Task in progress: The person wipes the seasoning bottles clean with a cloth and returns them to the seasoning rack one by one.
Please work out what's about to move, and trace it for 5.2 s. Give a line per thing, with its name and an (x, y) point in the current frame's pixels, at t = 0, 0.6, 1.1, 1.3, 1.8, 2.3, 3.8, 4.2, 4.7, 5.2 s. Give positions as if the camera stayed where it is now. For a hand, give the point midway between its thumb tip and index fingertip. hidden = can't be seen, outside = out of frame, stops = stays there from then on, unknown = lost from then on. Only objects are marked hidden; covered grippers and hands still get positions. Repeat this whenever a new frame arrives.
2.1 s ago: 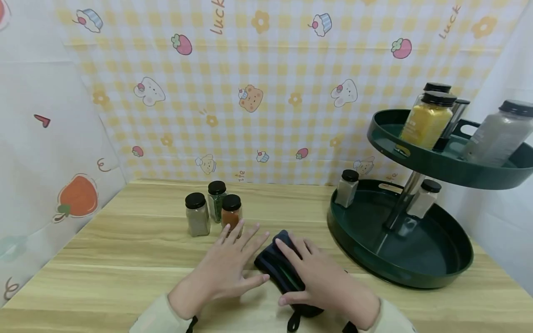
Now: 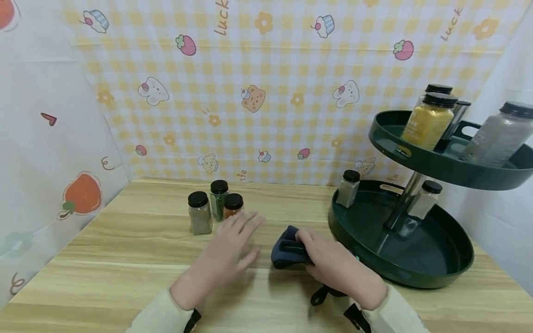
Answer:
dark blue-gray cloth: (290, 252) (295, 243) (295, 243) (295, 243) (301, 236) (310, 231) (310, 237) (303, 242) (310, 233) (300, 242)
orange spice bottle with black cap: (233, 209) (234, 216) (234, 215) (234, 215) (244, 217) (270, 239) (278, 246) (275, 248) (278, 245) (274, 248)
left hand: (258, 232) (230, 205) (237, 217) (237, 217) (249, 216) (273, 246) (284, 251) stops
right hand: (298, 256) (300, 248) (300, 247) (301, 247) (302, 237) (304, 218) (309, 235) (302, 238) (308, 231) (300, 238)

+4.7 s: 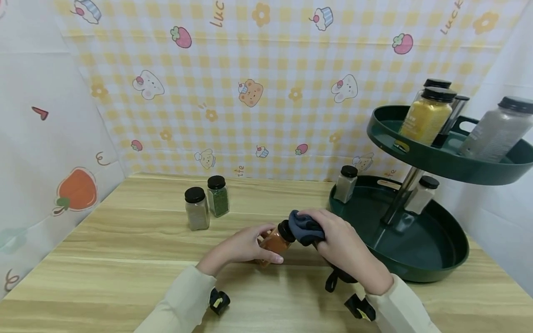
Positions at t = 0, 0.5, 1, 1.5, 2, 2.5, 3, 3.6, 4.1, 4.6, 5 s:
dark blue-gray cloth: (307, 229) (297, 238) (306, 229) (296, 240) (306, 230) (296, 243) (306, 231) (301, 238) (307, 234) (303, 237) (310, 234)
right hand: (305, 226) (297, 234) (305, 227) (296, 236) (303, 228) (296, 238) (305, 230) (300, 235) (305, 233) (302, 236) (309, 231)

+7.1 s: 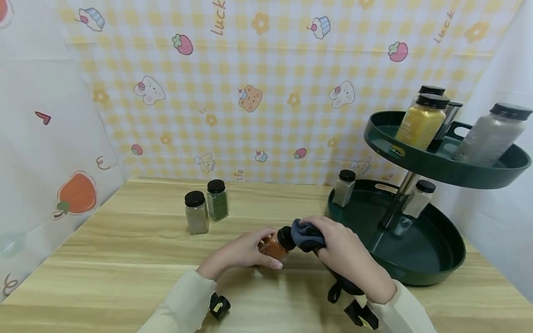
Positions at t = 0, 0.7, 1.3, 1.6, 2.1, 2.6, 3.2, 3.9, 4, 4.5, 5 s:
dark blue-gray cloth: (308, 236) (297, 242) (300, 240) (296, 245) (306, 234) (295, 246) (300, 239) (304, 236) (304, 236) (294, 248) (305, 235)
right hand: (308, 235) (297, 240) (301, 238) (296, 242) (304, 233) (295, 242) (301, 238) (303, 236) (304, 236) (295, 244) (305, 236)

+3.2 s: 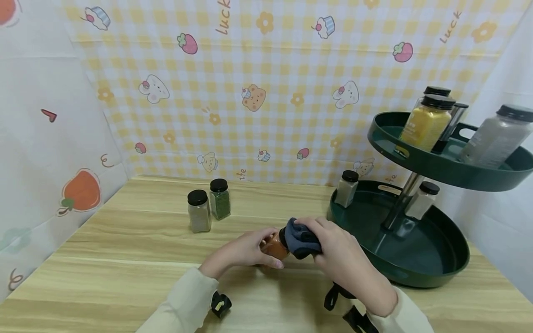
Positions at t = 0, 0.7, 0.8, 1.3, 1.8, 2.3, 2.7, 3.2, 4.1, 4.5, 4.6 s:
dark blue-gray cloth: (302, 239) (306, 236) (306, 236) (296, 248) (307, 235) (298, 247) (308, 236) (313, 230) (295, 243) stops
left hand: (282, 253) (282, 252) (282, 252) (283, 253) (283, 251) (283, 252) (281, 251) (284, 242) (285, 249) stops
right hand: (304, 238) (305, 236) (306, 236) (297, 244) (307, 236) (299, 242) (306, 235) (314, 231) (289, 243) (293, 242) (300, 245)

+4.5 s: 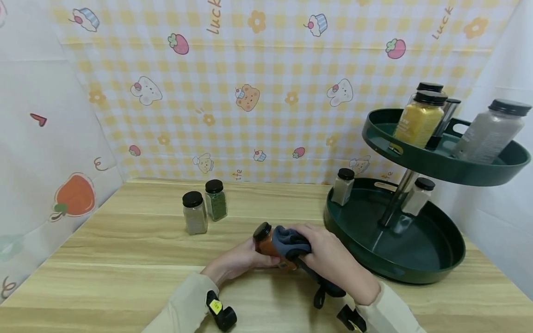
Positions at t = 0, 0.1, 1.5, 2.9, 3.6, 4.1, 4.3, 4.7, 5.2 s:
dark blue-gray cloth: (292, 243) (295, 244) (303, 246) (285, 249) (290, 247) (296, 245) (301, 245) (285, 250) (302, 246)
right hand: (289, 242) (296, 245) (306, 247) (285, 249) (292, 248) (299, 247) (304, 248) (286, 249) (307, 249)

